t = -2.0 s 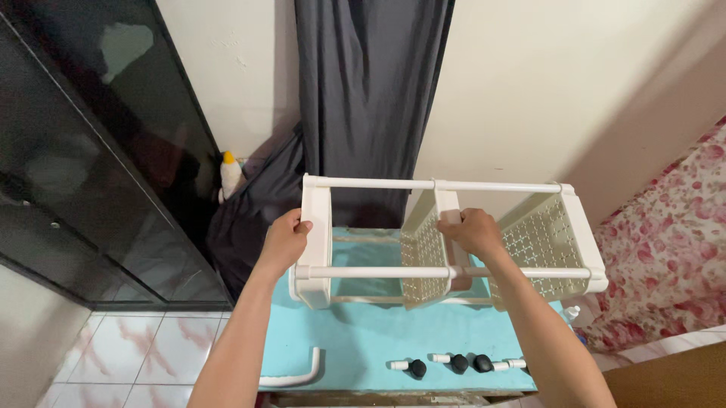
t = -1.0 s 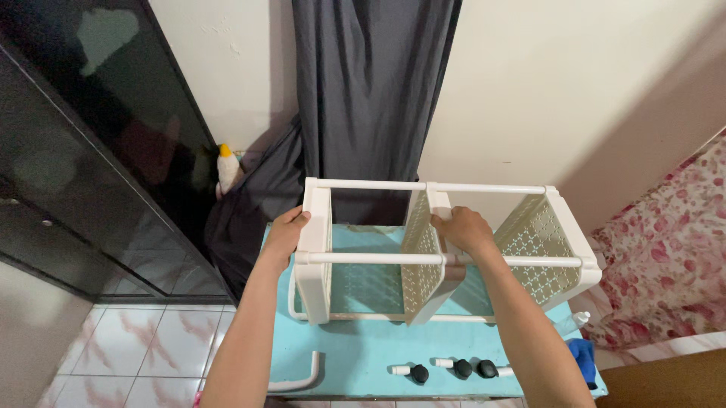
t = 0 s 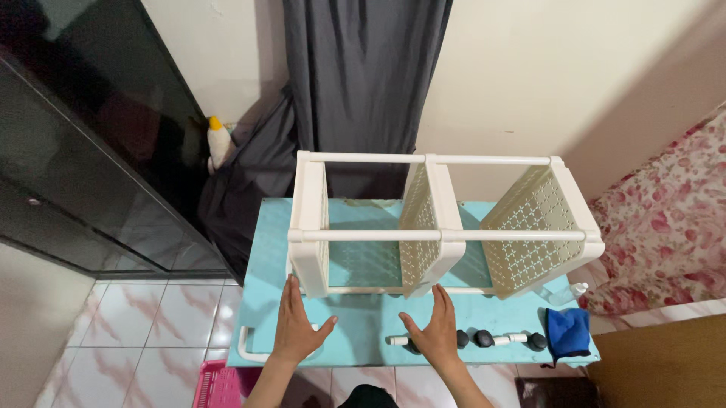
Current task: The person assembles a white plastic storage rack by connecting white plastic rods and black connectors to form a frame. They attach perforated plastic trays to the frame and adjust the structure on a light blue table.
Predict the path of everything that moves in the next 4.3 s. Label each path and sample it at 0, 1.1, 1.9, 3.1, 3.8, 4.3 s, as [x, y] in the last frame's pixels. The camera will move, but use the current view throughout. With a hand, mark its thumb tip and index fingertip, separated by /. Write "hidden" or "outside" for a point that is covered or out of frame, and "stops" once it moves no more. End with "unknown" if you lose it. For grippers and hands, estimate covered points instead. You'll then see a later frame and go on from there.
white plastic rack frame: [436, 224] [430, 220] [423, 217] [422, 225] stops
white U-shaped handle: [288, 267] hidden hidden hidden [276, 296] hidden
left hand: [334, 319]/[292, 279] [319, 235]/[311, 225] [315, 217]/[310, 209] [310, 298]/[300, 283] [313, 298]/[302, 293] [310, 298]/[300, 287]
right hand: [403, 317]/[436, 287] [425, 229]/[445, 227] [416, 219]/[433, 219] [339, 284]/[353, 255] [313, 281]/[327, 278] [311, 281]/[326, 275]

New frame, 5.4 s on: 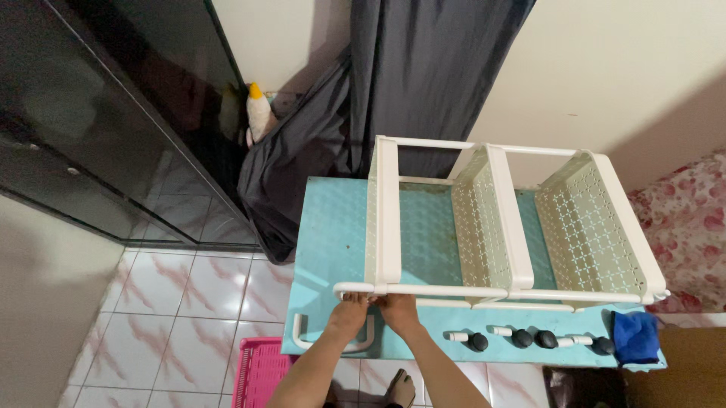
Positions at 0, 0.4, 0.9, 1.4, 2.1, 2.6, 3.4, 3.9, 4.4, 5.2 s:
white U-shaped handle: [338, 290] [337, 291] [337, 288] [337, 288] [316, 275] [272, 299] [337, 341] stops
left hand: [362, 308]/[366, 288] [369, 301]/[362, 288] [364, 303]/[360, 291] [365, 302]/[360, 288] [359, 301]/[346, 295] [348, 300]/[337, 300] [308, 315]/[290, 300] [300, 319]/[292, 304] [308, 323]/[289, 305] [386, 267]/[379, 276]
right hand: [373, 298]/[377, 291] [378, 297]/[378, 292] [377, 300]/[374, 300] [377, 301]/[375, 298] [373, 299]/[378, 294] [367, 324]/[376, 305] [373, 329]/[371, 332] [370, 327]/[376, 330] [373, 327]/[384, 328] [384, 291]/[402, 275]

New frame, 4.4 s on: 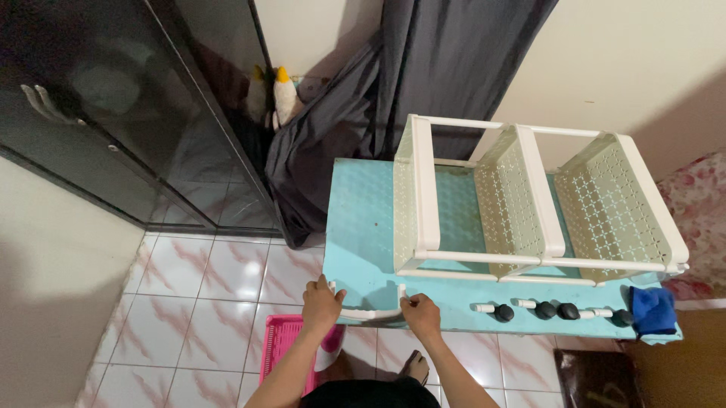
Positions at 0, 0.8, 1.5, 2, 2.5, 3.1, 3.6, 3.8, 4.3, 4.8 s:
left hand: [341, 293]/[323, 277] [421, 236]/[412, 246] [416, 236]/[408, 241] [429, 234]/[408, 230] [468, 203]/[450, 172] [447, 158]/[434, 136] [423, 117]/[418, 107] [422, 118]/[417, 118] [416, 125]/[414, 128] [416, 125]/[417, 129]
right hand: [402, 298]/[411, 300] [419, 258]/[435, 244] [420, 257]/[431, 228] [428, 260]/[441, 217] [491, 216]/[509, 172] [472, 165]/[482, 129] [438, 134]/[441, 110] [429, 134]/[430, 114] [425, 141]/[425, 132] [422, 143]/[422, 132]

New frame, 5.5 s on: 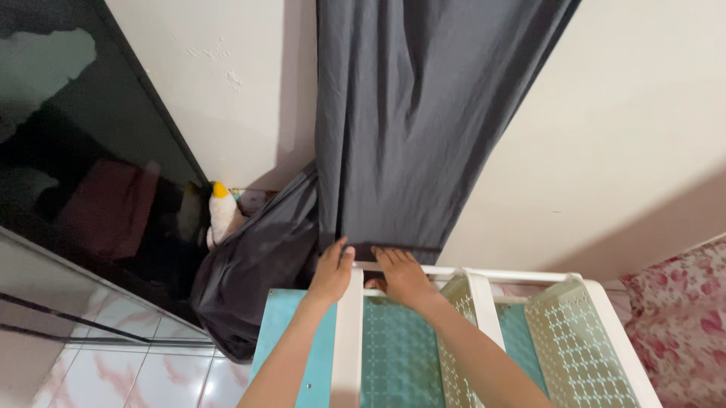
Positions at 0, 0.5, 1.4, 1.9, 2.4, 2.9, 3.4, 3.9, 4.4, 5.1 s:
white plastic rack frame: [481, 343] [481, 343] [481, 343] [472, 345] [492, 354] [504, 369] [497, 368] [502, 380] stops
white perforated tray: [348, 346] [348, 346] [348, 346] [339, 352] [340, 384] [334, 387] [332, 380] [338, 383] [327, 397] [327, 397]
left hand: [350, 251]/[344, 238] [319, 344]/[318, 318] outside outside outside/[333, 403] [334, 384]/[337, 369] [332, 345]/[336, 331] [328, 337]/[325, 317] [325, 399]/[323, 364] outside/[340, 395]
right hand: [371, 285]/[377, 249] [437, 369]/[455, 328] outside outside outside/[540, 403] [522, 394]/[544, 375] [508, 360]/[533, 355] [516, 369]/[551, 363] outside outside

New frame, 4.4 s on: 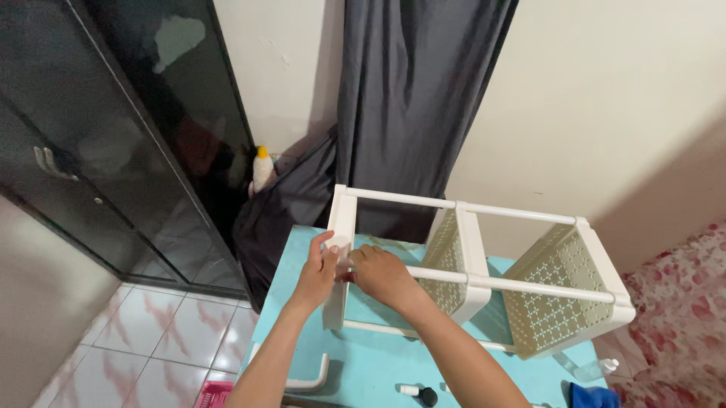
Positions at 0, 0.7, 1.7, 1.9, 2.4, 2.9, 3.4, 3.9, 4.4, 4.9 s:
white plastic rack frame: [463, 267] [463, 267] [463, 267] [463, 267] [457, 275] [452, 269] [447, 265] [444, 271] stops
left hand: [332, 248]/[332, 233] [343, 261]/[342, 256] [329, 375]/[306, 325] [327, 366]/[302, 321] [322, 326]/[322, 316] [326, 286]/[327, 278] [328, 260]/[331, 253] [327, 259]/[330, 252] [328, 261]/[328, 253] [332, 304]/[322, 285]
right hand: [349, 278]/[358, 260] [346, 281]/[358, 269] [399, 374]/[419, 347] [414, 362]/[440, 347] [430, 330]/[463, 323] [443, 288]/[466, 279] [441, 265]/[459, 265] [438, 264]/[457, 265] [437, 262]/[456, 262] [361, 323]/[377, 290]

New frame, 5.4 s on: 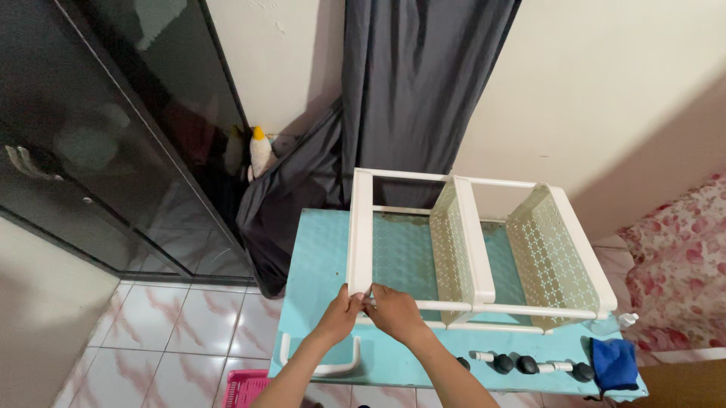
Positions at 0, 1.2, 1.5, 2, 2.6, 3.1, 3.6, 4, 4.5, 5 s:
white perforated tray: [360, 238] [360, 238] [360, 238] [360, 243] [365, 244] [359, 243] [344, 236] [303, 243] [298, 260] [316, 260]
left hand: [358, 295]/[355, 293] [358, 306]/[360, 289] [350, 328]/[349, 304] [355, 326]/[355, 316] [351, 329]/[352, 317] [355, 318]/[354, 302] [337, 302]/[336, 298] [305, 312]/[312, 304] [308, 325]/[314, 318] [330, 324]/[335, 318]
right hand: [363, 305]/[374, 295] [362, 310]/[374, 279] [375, 341]/[382, 331] [359, 331]/[359, 324] [358, 329]/[365, 328] [363, 339]/[374, 322] [354, 288]/[362, 270] [319, 290]/[335, 279] [341, 304]/[346, 294] [361, 306]/[363, 300]

